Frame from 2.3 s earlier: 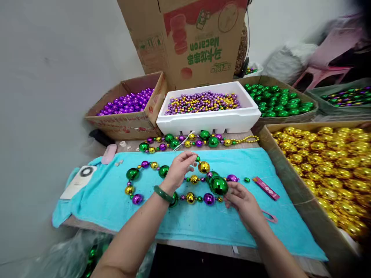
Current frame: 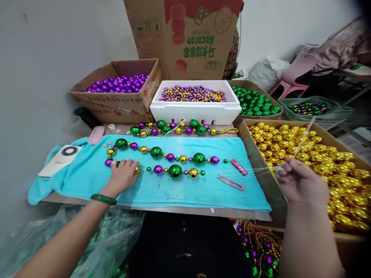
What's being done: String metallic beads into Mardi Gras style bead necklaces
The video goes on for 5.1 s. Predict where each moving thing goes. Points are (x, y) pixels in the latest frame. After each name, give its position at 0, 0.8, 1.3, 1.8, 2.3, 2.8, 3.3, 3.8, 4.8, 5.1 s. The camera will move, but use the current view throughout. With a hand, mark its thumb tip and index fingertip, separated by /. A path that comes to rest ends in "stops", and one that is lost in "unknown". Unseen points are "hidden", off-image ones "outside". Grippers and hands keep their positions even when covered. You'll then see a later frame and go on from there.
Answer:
small gold bead strand: hidden hidden hidden hidden hidden hidden hidden (284, 179) (233, 187) (232, 185)
pink thread snips: (231, 182) (231, 182) (231, 182) (231, 182) (231, 182) (231, 182) (231, 182) (231, 182) (231, 178) (236, 173)
long beading needle: (304, 137) outside (297, 131) (246, 132) (261, 172) hidden hidden hidden hidden hidden
left hand: (137, 174)/(139, 165) (183, 177)/(182, 179) (200, 170)/(203, 166) (204, 172)/(205, 175) (175, 174)/(176, 174) (175, 170)/(172, 161) (212, 168)/(213, 163) (255, 176)/(257, 179) (214, 172)/(212, 174) (216, 174)/(214, 176)
right hand: (288, 162)/(286, 161) (331, 165)/(335, 163) (258, 159)/(256, 160) (238, 157)/(236, 158) (233, 167)/(229, 167) (265, 172)/(263, 175) (321, 143)/(327, 147) (294, 108)/(285, 116) (235, 180)/(237, 181) (234, 177)/(231, 175)

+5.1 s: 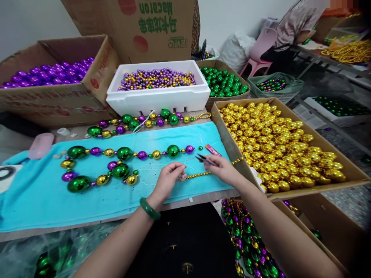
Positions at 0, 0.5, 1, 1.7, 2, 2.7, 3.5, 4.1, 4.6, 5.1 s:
small gold bead strand: (203, 174) (197, 176) (201, 175) (206, 174) (214, 170) (227, 166) (228, 164) (225, 165) (227, 164) (206, 173)
pink thread snips: (206, 161) (197, 168) (201, 165) (205, 165) stops
left hand: (186, 166)/(186, 168) (190, 171)/(191, 174) (190, 176)/(190, 179) (187, 179)/(188, 182) (184, 175)/(185, 177) (188, 172)/(190, 173) (189, 162)/(190, 165) (192, 165)/(192, 167) (193, 170)/(194, 173) (197, 168)/(198, 170)
right hand: (205, 165)/(203, 163) (195, 169)/(191, 171) (200, 167)/(198, 163) (211, 150)/(207, 151) unknown

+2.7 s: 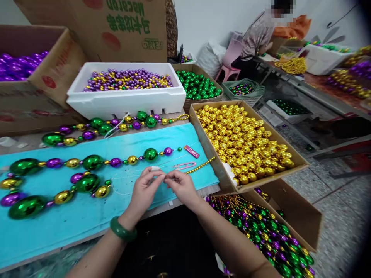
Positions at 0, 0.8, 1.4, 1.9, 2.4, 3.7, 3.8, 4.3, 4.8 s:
small gold bead strand: (202, 165) (202, 164) (199, 165) (200, 164) (181, 175) (205, 160) (205, 162) (204, 161) (185, 170)
left hand: (164, 176)/(167, 177) (167, 165)/(169, 168) (167, 168)/(168, 170) (168, 173)/(170, 176) (173, 170)/(174, 173) (177, 164)/(177, 168) (176, 164)/(177, 168) (173, 163)/(174, 166) (175, 166)/(175, 170)
right hand: (165, 181)/(164, 181) (182, 171)/(184, 173) (165, 173)/(168, 177) (169, 173)/(166, 169) (180, 159)/(181, 162) (178, 165)/(180, 167) (177, 165)/(178, 168) (176, 166)/(174, 166) (188, 157)/(188, 160)

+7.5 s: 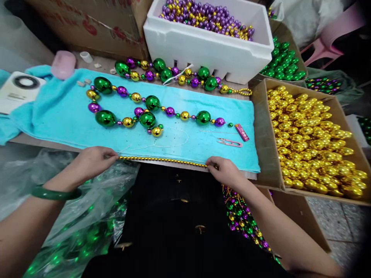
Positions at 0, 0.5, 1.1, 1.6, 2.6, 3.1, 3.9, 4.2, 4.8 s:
small gold bead strand: (163, 160) (168, 166) (167, 163) (166, 164) (169, 166) (165, 163) (177, 150) (209, 141) (240, 138)
left hand: (118, 157)/(116, 158) (115, 158)/(116, 162) (121, 155)/(119, 160) (124, 156)/(121, 159) (115, 159)/(119, 161) (119, 157)/(119, 160) (129, 148)/(126, 152) (166, 132)/(166, 133) (250, 123)/(240, 130)
right hand: (211, 166)/(206, 166) (206, 169)/(206, 168) (210, 169)/(207, 170) (212, 167)/(211, 170) (206, 169)/(210, 173) (208, 167)/(208, 171) (224, 154)/(224, 157) (246, 131)/(247, 134) outside

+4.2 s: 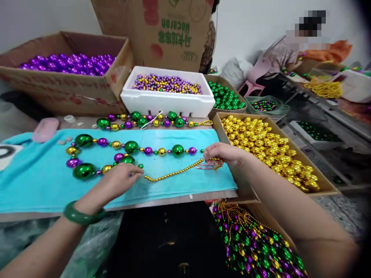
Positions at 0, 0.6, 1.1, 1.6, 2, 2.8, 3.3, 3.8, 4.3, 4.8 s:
small gold bead strand: (181, 171) (192, 169) (176, 171) (181, 170) (164, 169) stops
pink thread snips: (206, 167) (206, 167) (206, 167) (206, 167) (203, 166) (203, 166) (222, 171) (209, 172) stops
left hand: (143, 172)/(144, 173) (204, 152)/(202, 157) (185, 157)/(183, 162) (194, 156)/(191, 160) (202, 168)/(203, 166) (206, 159)/(203, 161) (202, 156)/(201, 157) (203, 158)/(204, 158) (204, 159)/(205, 158) (205, 161)/(206, 166)
right hand: (206, 158)/(208, 160) (267, 109)/(270, 114) (281, 142)/(279, 147) (221, 161)/(217, 163) (214, 166)/(210, 168) (209, 166)/(206, 164) (222, 174)/(218, 169) (211, 162)/(202, 167) (209, 161)/(202, 165) (208, 162)/(203, 167)

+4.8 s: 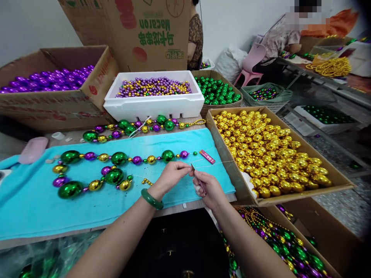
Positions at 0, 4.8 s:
large green, purple and gold bead necklace: (119, 160) (146, 135)
pink thread snips: (198, 178) (212, 180)
left hand: (192, 169)/(194, 174) (149, 155)/(152, 157)

